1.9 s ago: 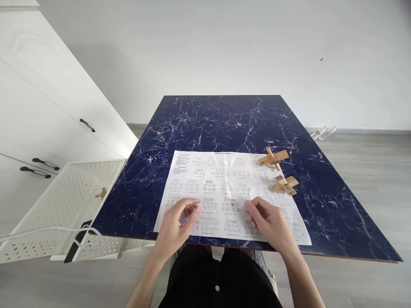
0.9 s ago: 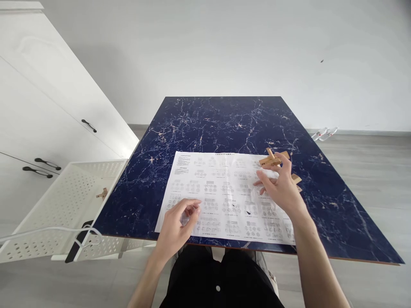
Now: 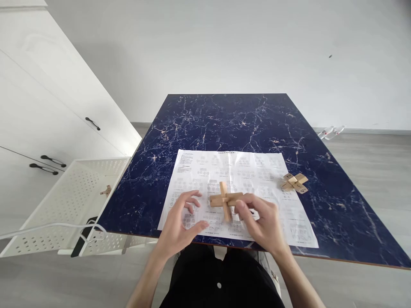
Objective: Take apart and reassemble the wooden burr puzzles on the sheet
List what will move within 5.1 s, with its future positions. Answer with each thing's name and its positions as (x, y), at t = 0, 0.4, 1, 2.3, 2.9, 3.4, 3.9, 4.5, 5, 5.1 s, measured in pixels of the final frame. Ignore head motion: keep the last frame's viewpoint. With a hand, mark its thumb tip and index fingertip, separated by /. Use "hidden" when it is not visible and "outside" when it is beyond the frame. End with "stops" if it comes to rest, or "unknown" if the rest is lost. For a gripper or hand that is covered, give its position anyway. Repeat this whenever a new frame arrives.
flat wooden puzzle piece with closed slot: (225, 202) (203, 221) (206, 222) (207, 217) (215, 221) (215, 217) (217, 217) stops
flat notched wooden puzzle piece: (227, 199) (204, 221) (205, 224) (207, 213) (211, 215) (213, 211) (215, 213) (218, 217) stops
flat notched wooden puzzle piece: (225, 200) (201, 224) (203, 225) (205, 216) (214, 216) (215, 212) (217, 214) (220, 218) stops
left hand: (208, 221)/(201, 194) (213, 241)/(205, 196) (212, 241)/(208, 203) (216, 239)/(213, 203) (217, 252)/(213, 191) (223, 238)/(214, 194) (223, 239)/(217, 197) (224, 243)/(221, 200) (227, 247)/(222, 198) (227, 243)/(222, 200)
right hand: (237, 201)/(235, 210) (215, 225)/(216, 233) (214, 214)/(210, 214) (219, 212)/(216, 210) (225, 213)/(225, 215) (227, 211)/(225, 212) (229, 214)/(225, 210) (233, 218)/(230, 219) stops

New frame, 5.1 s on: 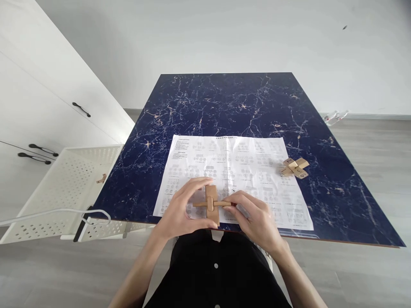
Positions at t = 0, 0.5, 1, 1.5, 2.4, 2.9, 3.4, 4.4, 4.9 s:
flat wooden puzzle piece with closed slot: (213, 206) (209, 207) (207, 213) (204, 215) (199, 208) (202, 208) (212, 202) (219, 208) (217, 210)
flat notched wooden puzzle piece: (210, 204) (204, 208) (205, 207) (202, 209) (204, 199) (207, 198) (208, 199) (216, 199) (216, 205)
flat notched wooden puzzle piece: (214, 204) (214, 205) (208, 208) (207, 210) (198, 204) (200, 204) (212, 200) (222, 200) (218, 206)
left hand: (221, 229)/(217, 186) (215, 214)/(217, 201) (215, 243)/(212, 185) (211, 243)/(208, 187) (203, 239)/(199, 183) (205, 240)/(203, 183) (219, 224)/(213, 178) (225, 209)/(228, 197) (227, 238)/(227, 185)
right hand: (228, 205)/(223, 206) (226, 205)/(220, 208) (224, 209)/(221, 211) (224, 212)/(219, 214) (215, 205)/(224, 222) (218, 206)/(227, 224) (225, 203)/(220, 196) (232, 202)/(229, 203) (231, 208)/(228, 206)

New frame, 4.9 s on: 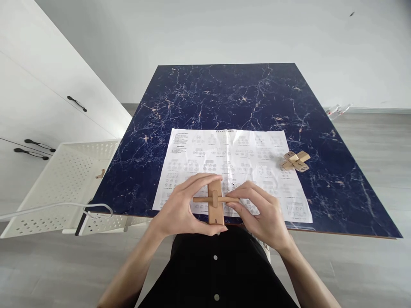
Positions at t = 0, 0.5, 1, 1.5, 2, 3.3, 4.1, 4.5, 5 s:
flat wooden puzzle piece with closed slot: (216, 204) (214, 202) (216, 197) (214, 192) (220, 195) (226, 191) (217, 182) (223, 189) (252, 183)
flat notched wooden puzzle piece: (215, 198) (213, 197) (216, 194) (208, 184) (216, 190) (207, 187) (204, 175) (206, 178) (189, 170)
flat notched wooden puzzle piece: (217, 199) (215, 196) (216, 194) (217, 187) (219, 194) (220, 192) (243, 175) stops
left hand: (226, 231)/(226, 178) (223, 226)/(222, 177) (229, 222)/(223, 174) (230, 210)/(223, 171) (232, 217)/(231, 174) (211, 191)/(218, 190) (203, 174)/(213, 176) (201, 174)/(211, 177) (183, 160)/(189, 167)
right hand: (230, 201)/(227, 200) (227, 197)/(225, 198) (228, 194)/(227, 194) (243, 183)/(230, 191) (232, 181)/(245, 203) (217, 213)/(226, 170) (208, 205)/(228, 163) (216, 198)/(226, 168) (243, 194)/(256, 159)

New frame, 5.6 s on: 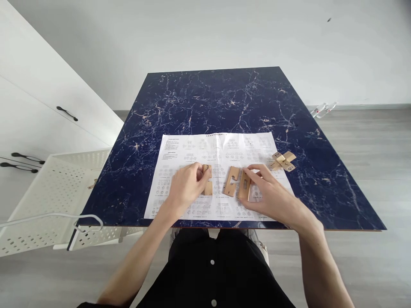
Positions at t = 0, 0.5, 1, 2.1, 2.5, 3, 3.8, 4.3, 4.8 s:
flat wooden puzzle piece with closed slot: (245, 185) (225, 179) (219, 181) (168, 141) stops
flat notched wooden puzzle piece: (207, 180) (206, 180) hidden (155, 151) stops
flat notched wooden puzzle piece: (231, 181) (215, 178) (211, 183) (161, 145) stops
thick notched wooden puzzle bar: (283, 161) (283, 161) (283, 161) (283, 161) (283, 161) (283, 161) (255, 165) (197, 195) (193, 194)
thick notched wooden puzzle bar: (284, 160) (284, 160) (284, 160) (284, 160) (284, 160) (284, 160) (256, 164) (194, 196) (191, 195)
thick notched wooden puzzle bar: (281, 159) (281, 159) (281, 159) (281, 159) (281, 159) (281, 159) (254, 164) (195, 192) (190, 191)
left hand: (219, 170)/(204, 183) (213, 179)/(208, 165) (233, 198)/(233, 170) (207, 190)/(208, 174) (197, 192)/(200, 197) (198, 190)/(199, 196) (197, 190)/(199, 195) (187, 211)/(202, 185) (191, 209)/(201, 187)
right hand: (241, 196)/(239, 170) (221, 192)/(219, 166) (233, 195)/(232, 174) (235, 194)/(231, 187) (236, 194)/(232, 188) (268, 179)/(267, 180) (262, 169)/(262, 182) (205, 203)/(213, 212) (200, 198)/(206, 210)

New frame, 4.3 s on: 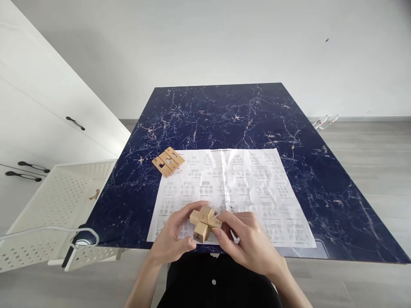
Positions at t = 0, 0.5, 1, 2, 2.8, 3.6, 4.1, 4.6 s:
thick notched wooden puzzle bar: (206, 222) (202, 219) (203, 218) (211, 207) (214, 200) stops
thick notched wooden puzzle bar: (204, 223) (200, 221) (202, 218) (207, 213) (194, 205) (198, 213) (202, 219) (223, 197)
thick notched wooden puzzle bar: (204, 219) (200, 217) (201, 220) (206, 213) (191, 201) (195, 213) (191, 217) (202, 224)
left hand: (197, 241)/(210, 206) (200, 237)/(208, 208) (199, 218)/(211, 222) (201, 202)/(218, 211) (187, 202)/(193, 214) (187, 214)/(192, 206) (187, 219)/(196, 212) (192, 218)/(194, 225)
right hand: (214, 228)/(222, 238) (209, 223)/(215, 236) (212, 223)/(217, 229) (217, 215)/(216, 214) (220, 206)/(219, 199) (205, 225)/(203, 221) (207, 223)/(206, 223) (229, 207)/(229, 206)

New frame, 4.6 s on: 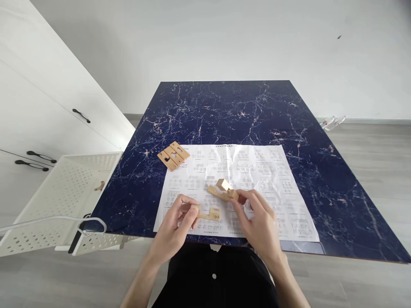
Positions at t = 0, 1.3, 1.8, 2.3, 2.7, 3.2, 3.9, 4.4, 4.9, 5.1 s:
thick notched wooden puzzle bar: (218, 193) (215, 190) (165, 178) (170, 171) stops
thick notched wooden puzzle bar: (227, 189) (217, 196) (165, 182) (164, 180) stops
thick notched wooden puzzle bar: (207, 214) (214, 201) (159, 187) (159, 185) stops
left hand: (197, 207)/(198, 215) (222, 201)/(218, 180) (175, 183)/(159, 168) (187, 190)/(180, 178) (210, 205)/(204, 213) (208, 203)/(203, 212) stops
right hand: (233, 200)/(233, 199) (235, 201)/(226, 192) stops

